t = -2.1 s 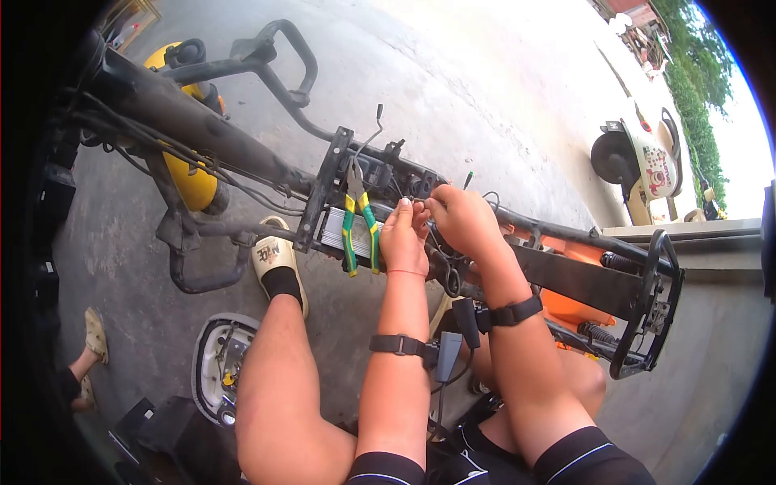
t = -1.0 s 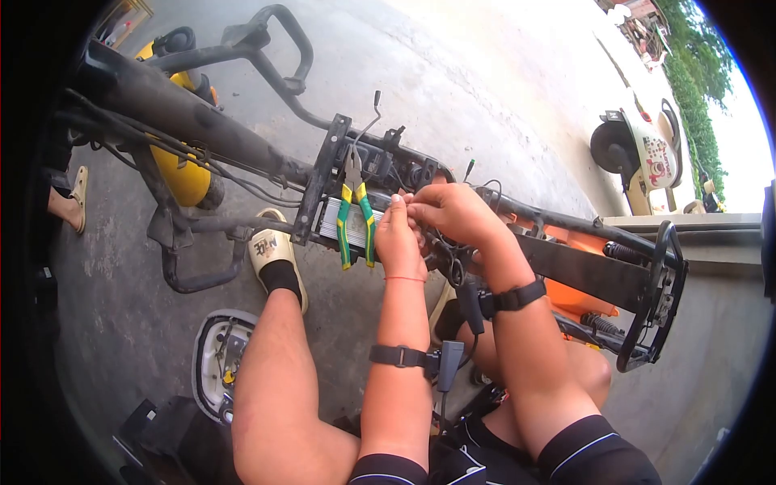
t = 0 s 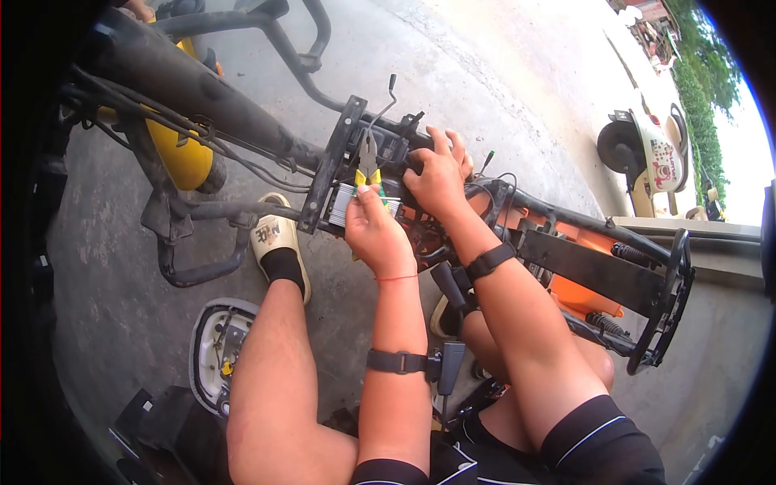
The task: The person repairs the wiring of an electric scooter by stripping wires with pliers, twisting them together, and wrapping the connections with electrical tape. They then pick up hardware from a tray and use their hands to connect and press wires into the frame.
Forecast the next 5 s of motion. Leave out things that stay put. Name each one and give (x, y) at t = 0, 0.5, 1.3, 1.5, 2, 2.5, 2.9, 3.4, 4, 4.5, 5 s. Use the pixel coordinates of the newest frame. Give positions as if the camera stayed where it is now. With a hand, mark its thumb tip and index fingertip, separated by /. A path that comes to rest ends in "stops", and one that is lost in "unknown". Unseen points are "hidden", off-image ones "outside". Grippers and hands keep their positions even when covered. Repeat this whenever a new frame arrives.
small silver screw: (386, 199) (376, 187) (377, 187) (377, 187) (377, 187) (377, 187) (375, 188) (374, 187) (379, 194) stops
right hand: (411, 175)/(414, 159) (411, 173)/(420, 161) (413, 171)/(422, 158) (411, 170)/(422, 156) (409, 172)/(415, 150) (427, 168)/(427, 156) (418, 185)/(414, 179) (409, 178)/(415, 162) (405, 179)/(409, 156) (403, 181)/(406, 157) (415, 182)/(418, 176)

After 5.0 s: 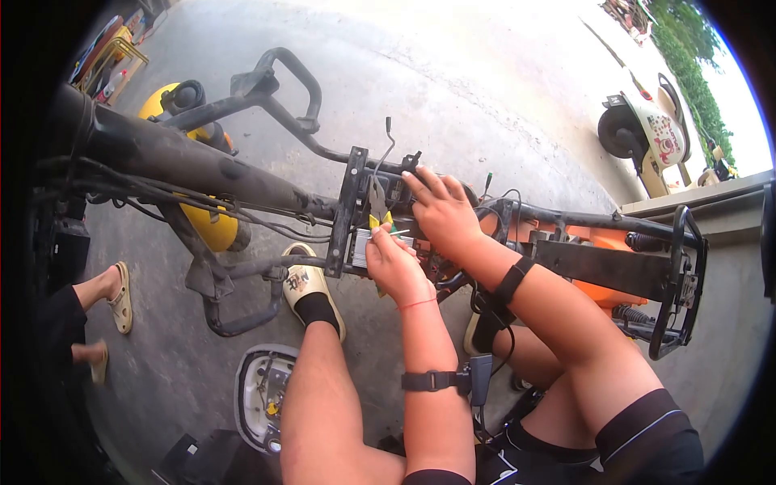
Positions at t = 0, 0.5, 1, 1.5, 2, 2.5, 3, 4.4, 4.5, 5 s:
small silver screw: (398, 233) (412, 210) (415, 215) (412, 211) (409, 207) hidden hidden hidden hidden hidden
left hand: (375, 229)/(391, 226) (384, 197)/(404, 194) (395, 204)/(411, 198) (406, 196)/(421, 188) (405, 205)/(412, 217) (414, 209)/(423, 195) (401, 212)/(416, 202) (401, 212)/(404, 211) stops
right hand: (424, 217)/(426, 210) (431, 185)/(435, 182) (434, 213)/(429, 204) (446, 213)/(444, 208) (442, 174)/(438, 167) (446, 181)/(439, 176) (443, 198)/(439, 198) (428, 202)/(430, 202) stops

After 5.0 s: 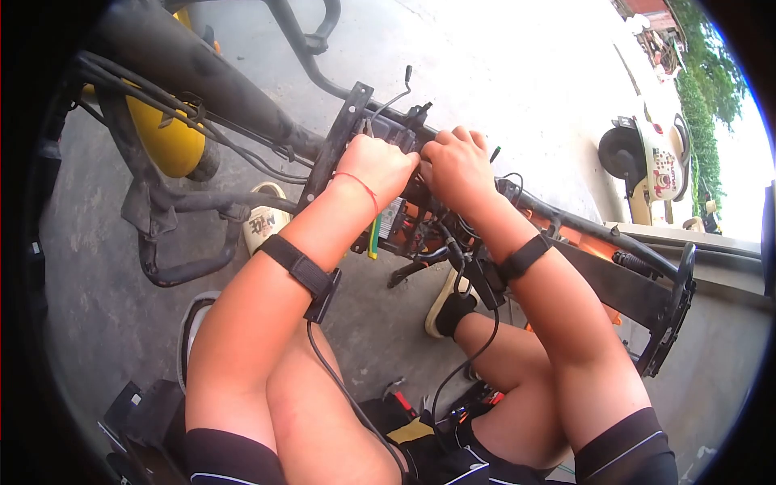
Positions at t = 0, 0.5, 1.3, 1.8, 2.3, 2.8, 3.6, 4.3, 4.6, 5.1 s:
left hand: (397, 166)/(399, 166) (396, 165)/(402, 163) (404, 166)/(408, 156) (396, 163)/(408, 159) (387, 166)/(394, 163) (385, 165)/(402, 159) (389, 163)/(396, 159) (396, 161)/(416, 154) (390, 160)/(408, 154) (393, 162)/(409, 154)

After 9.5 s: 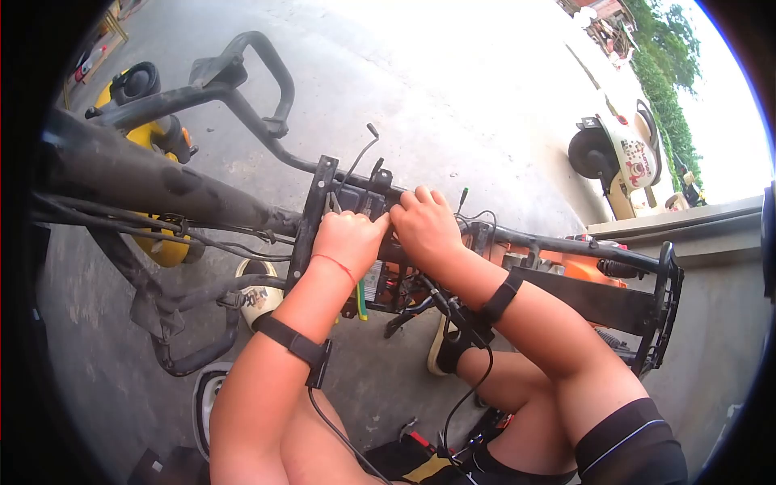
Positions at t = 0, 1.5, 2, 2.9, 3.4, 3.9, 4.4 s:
left hand: (369, 228)/(383, 221) (369, 228)/(385, 220) (370, 228)/(386, 218) (368, 230)/(388, 216) (366, 231)/(388, 216) (370, 230)/(398, 211) (372, 229)/(391, 216)
right hand: (402, 224)/(404, 220) (406, 223)/(405, 221) (404, 217)/(405, 214) (404, 220)/(406, 217) (414, 206)/(410, 204) (443, 222)/(444, 219) (429, 246)/(430, 248)

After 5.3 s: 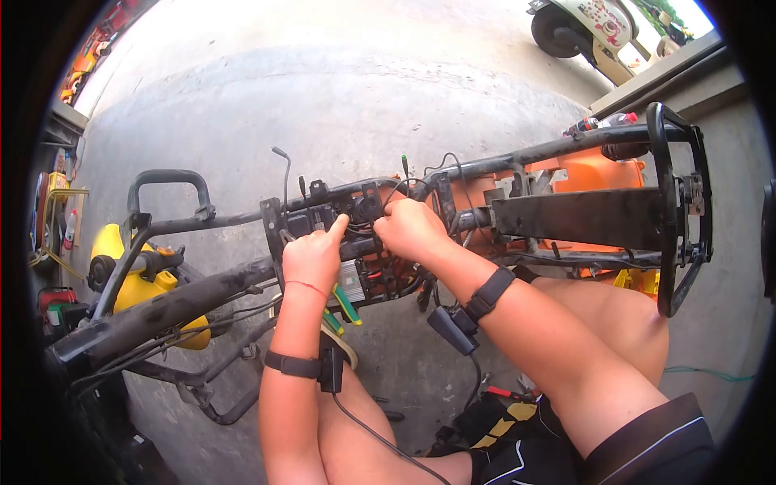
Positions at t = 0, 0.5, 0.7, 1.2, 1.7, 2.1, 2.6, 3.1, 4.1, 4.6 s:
left hand: (329, 242)/(342, 218) (326, 241)/(341, 216) (326, 241)/(340, 216) (327, 243)/(333, 233) (325, 240)/(340, 217) (325, 240)/(339, 218) (327, 238)/(338, 222) (327, 238)/(334, 227) stops
right hand: (386, 225)/(391, 234) (354, 213)/(353, 211) (354, 215)/(354, 210) (349, 217)/(352, 211) (353, 213)/(355, 208) (356, 213)/(357, 212) (353, 221)/(355, 219) stops

